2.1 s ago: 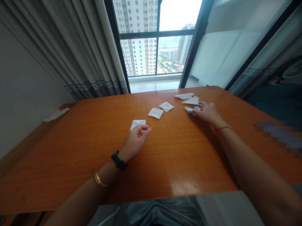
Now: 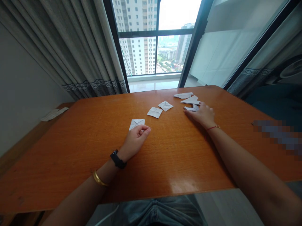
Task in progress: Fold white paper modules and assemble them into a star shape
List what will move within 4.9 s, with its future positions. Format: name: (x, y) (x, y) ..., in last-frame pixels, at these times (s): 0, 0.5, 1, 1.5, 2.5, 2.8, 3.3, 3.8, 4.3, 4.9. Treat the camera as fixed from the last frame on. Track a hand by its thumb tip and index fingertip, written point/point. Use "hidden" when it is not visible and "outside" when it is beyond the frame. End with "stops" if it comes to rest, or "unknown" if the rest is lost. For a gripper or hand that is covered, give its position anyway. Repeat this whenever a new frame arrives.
white folded paper square: (137, 124) (137, 124) (137, 124) (137, 124) (137, 124) (137, 124) (144, 127) hidden hidden hidden
white folded paper square: (155, 112) (155, 112) (155, 112) (155, 112) (154, 108) (143, 129) (144, 124) (160, 133) (156, 133) (152, 128)
white folded paper square: (165, 105) (165, 105) (165, 105) (167, 106) (161, 136) (161, 136) (161, 136) (161, 136) (157, 143) (152, 135)
left hand: (151, 130)/(151, 131) (151, 131)/(151, 132) (150, 129)/(150, 130) (137, 127)/(134, 123) (141, 129)/(142, 127) (134, 123)/(136, 120) (141, 126)/(139, 118) (151, 135)/(153, 130) (152, 136)/(153, 129) (148, 134)/(151, 131)
right hand: (185, 111)/(199, 104) (185, 108)/(198, 103) (176, 106)/(180, 100) (166, 110)/(171, 107) (156, 110)/(159, 108) (145, 130)/(148, 124) (146, 128)/(149, 121) (161, 132)/(164, 130) (155, 138)/(158, 132) (156, 131)/(155, 130)

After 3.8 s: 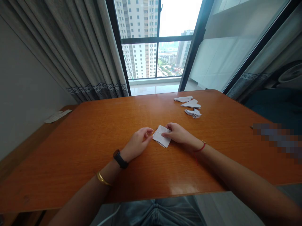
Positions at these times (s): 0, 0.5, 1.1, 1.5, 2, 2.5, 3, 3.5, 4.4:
white folded paper square: (162, 135) (158, 134) (154, 130) (155, 130) (156, 129) (155, 130) (153, 130) (156, 136) hidden
white folded paper square: (162, 139) (158, 144) (153, 136) (153, 136) hidden hidden hidden hidden hidden
left hand: (153, 137)/(155, 132) (153, 138)/(155, 131) (149, 135)/(153, 133) (151, 134)/(151, 132) (151, 131)/(152, 128) (150, 129)/(152, 130) (151, 131)/(150, 131) (155, 133)/(153, 137) (155, 134)/(154, 135)
right hand: (162, 135)/(165, 133) (157, 139)/(160, 134) (158, 133)/(156, 132) (158, 133)/(158, 132) (155, 136)/(156, 129) (157, 131)/(155, 132) (157, 131)/(156, 135) (157, 131)/(162, 136) unknown

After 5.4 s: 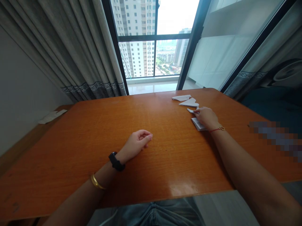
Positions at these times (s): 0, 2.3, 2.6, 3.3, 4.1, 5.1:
right hand: (194, 112)/(193, 112) (163, 132)/(165, 132) stops

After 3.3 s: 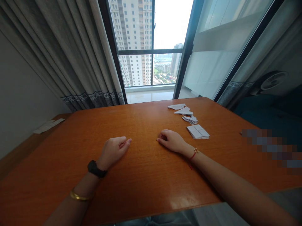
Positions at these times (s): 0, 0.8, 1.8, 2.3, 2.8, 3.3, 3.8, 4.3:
left hand: (130, 140)/(119, 148) (129, 141)/(119, 148) (133, 143)/(122, 150) (134, 144)/(124, 151) stops

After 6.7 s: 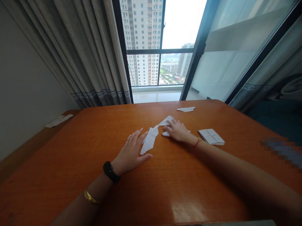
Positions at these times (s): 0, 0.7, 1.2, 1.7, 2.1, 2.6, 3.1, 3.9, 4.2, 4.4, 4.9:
white folded paper hearts: (167, 133) (154, 143) (154, 143) hidden hidden hidden hidden hidden hidden hidden hidden
white folded paper square: (211, 136) (211, 136) (187, 137) (161, 133) (150, 141) (147, 133) hidden hidden hidden hidden hidden
white paper airplane: (166, 122) (142, 129) (142, 129) (142, 129) (142, 129) hidden hidden hidden hidden hidden hidden
white paper airplane: (186, 109) (156, 128) (157, 128) (154, 129) (151, 129) (145, 122) (115, 115) stops
left hand: (150, 156)/(148, 134) (141, 143)/(143, 139) (146, 148)/(147, 143) (134, 133)/(131, 129) (133, 134)/(127, 123) (146, 135)/(142, 125) (119, 118)/(111, 110) (141, 145)/(132, 152) (143, 147)/(133, 154) stops
right hand: (166, 127)/(167, 122) (163, 127)/(160, 124) (182, 130)/(179, 123) (162, 133)/(162, 126) (157, 136)/(151, 131) (171, 143)/(166, 137) (174, 148)/(169, 140) (181, 136)/(192, 145) (176, 143)/(187, 153) stops

